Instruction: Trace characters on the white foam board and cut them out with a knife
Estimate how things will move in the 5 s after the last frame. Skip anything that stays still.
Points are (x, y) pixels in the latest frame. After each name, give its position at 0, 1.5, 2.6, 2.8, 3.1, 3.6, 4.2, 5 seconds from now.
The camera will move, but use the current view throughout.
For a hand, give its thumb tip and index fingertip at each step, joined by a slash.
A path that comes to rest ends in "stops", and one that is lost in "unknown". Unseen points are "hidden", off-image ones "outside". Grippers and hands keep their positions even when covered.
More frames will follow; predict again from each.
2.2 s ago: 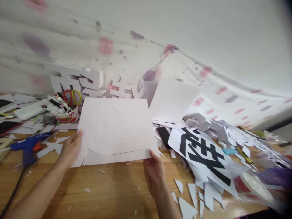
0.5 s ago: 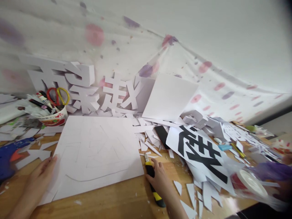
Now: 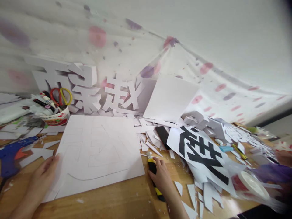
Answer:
white foam board with traced character: (99, 151) (102, 161) (102, 157) (100, 161) stops
yellow and black utility knife: (155, 178) (146, 174) (120, 126) (120, 125) (119, 126) (118, 126) (119, 129) (122, 137)
left hand: (61, 156)/(60, 159) (70, 181)/(60, 170) (117, 133)/(118, 127) stops
right hand: (152, 171)/(152, 159) (143, 161)/(144, 159) (123, 131)/(125, 124) (123, 131)/(125, 124) (123, 132)/(125, 124) (123, 133)/(124, 124) (125, 137)/(126, 127) (128, 144)/(128, 133)

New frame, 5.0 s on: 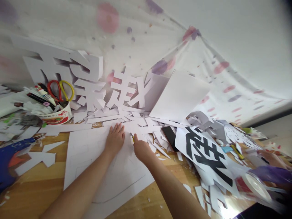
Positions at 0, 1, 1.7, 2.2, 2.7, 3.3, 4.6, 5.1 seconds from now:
yellow and black utility knife: (134, 140) (140, 152) (144, 157) (147, 160) (151, 162) (157, 166) hidden (173, 187)
right hand: (136, 146)/(136, 134) (142, 155)/(141, 143) (146, 161)/(143, 148) (150, 166)/(146, 153) (154, 167)/(148, 154) (160, 171)/(150, 157) unknown

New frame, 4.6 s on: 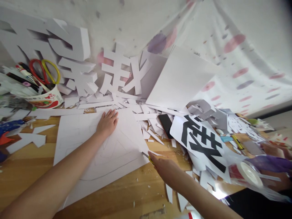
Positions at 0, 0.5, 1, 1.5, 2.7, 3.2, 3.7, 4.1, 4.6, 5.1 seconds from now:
white foam board with traced character: (101, 149) (101, 149) (102, 149) (106, 160) (94, 168) (87, 170) (83, 170) (79, 168) (76, 175) (83, 165)
yellow and black utility knife: hidden (158, 169) (160, 172) (159, 154) (167, 163) stops
white foam offcut strip: hidden hidden hidden hidden (142, 155) (141, 158) (142, 161) (164, 155) (158, 104) (155, 106)

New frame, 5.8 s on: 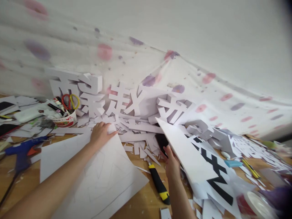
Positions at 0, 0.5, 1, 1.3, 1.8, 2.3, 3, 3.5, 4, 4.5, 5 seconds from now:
white foam board with traced character: (89, 176) (88, 175) (87, 173) (87, 172) (88, 171) (90, 173) (87, 171) (118, 125) (98, 136) stops
yellow and black utility knife: (159, 183) (159, 183) (159, 183) (159, 183) (159, 183) (159, 183) (159, 183) (159, 183) (159, 183) (151, 173) (102, 177)
blank glossy white foam board: (182, 149) (198, 153) (194, 153) (196, 152) (189, 112) stops
left hand: (116, 131)/(111, 125) (111, 131)/(106, 126) (109, 132)/(105, 127) (108, 132)/(104, 128) (110, 133)/(106, 129) (110, 133)/(106, 130) (111, 126)/(108, 118) (88, 150)/(75, 142) (84, 146)/(82, 144) (84, 146)/(84, 143) (84, 150)/(84, 147)
right hand: (167, 146)/(169, 143) (188, 145)/(188, 147) (181, 144)/(177, 145) (187, 146)/(186, 148) (178, 124)/(180, 125) (167, 123)/(173, 122) (132, 167)/(132, 168) (137, 159)/(137, 157) (141, 166)/(143, 164) (150, 174)/(150, 169) (105, 179)/(103, 166)

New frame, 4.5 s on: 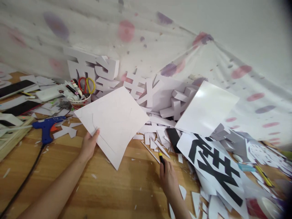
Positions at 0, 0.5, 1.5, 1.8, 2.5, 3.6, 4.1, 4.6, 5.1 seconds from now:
white foam board with traced character: (113, 122) (113, 122) (113, 124) (113, 125) (115, 125) (118, 130) (112, 126) (111, 130) (121, 126)
yellow and black utility knife: (163, 162) (119, 159) (116, 155) (117, 156) (124, 160) (130, 167) (156, 163) (151, 160) (165, 177)
left hand: (100, 129)/(98, 126) (100, 132)/(99, 130) (99, 132)/(99, 131) (100, 133)/(99, 132) (101, 132)/(101, 134) (102, 133)/(102, 136) (99, 130)/(99, 131) (94, 132)/(94, 131) (90, 129)/(96, 128)
right hand: (161, 163)/(160, 159) (119, 161)/(116, 149) (122, 162)/(117, 149) (124, 163)/(119, 150) (135, 171)/(125, 156) (147, 179)/(133, 166) (158, 165)/(155, 152) (150, 159)/(151, 149) (130, 139)/(130, 134)

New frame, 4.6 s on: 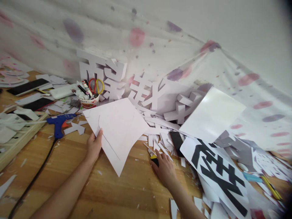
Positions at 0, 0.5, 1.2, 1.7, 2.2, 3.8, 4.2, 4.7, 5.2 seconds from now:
white foam board with traced character: (118, 129) (128, 126) (147, 120) (154, 117) (152, 120) (141, 135) (143, 133) (148, 128) (144, 132)
yellow and black utility knife: (156, 161) (175, 181) stops
left hand: (102, 130)/(102, 129) (100, 126)/(104, 127) (114, 128)/(120, 131) (125, 135)/(122, 135) (119, 126)/(120, 131) (115, 120)/(115, 121) (114, 119)/(113, 119) (112, 112)/(114, 114) unknown
right hand: (153, 160)/(155, 151) (136, 139)/(136, 134) (146, 134)/(146, 131) (147, 135)/(150, 130) (151, 138)/(150, 131) (151, 146)/(150, 140) (153, 147)/(153, 140) (158, 144)/(156, 137) (154, 145)/(153, 138)

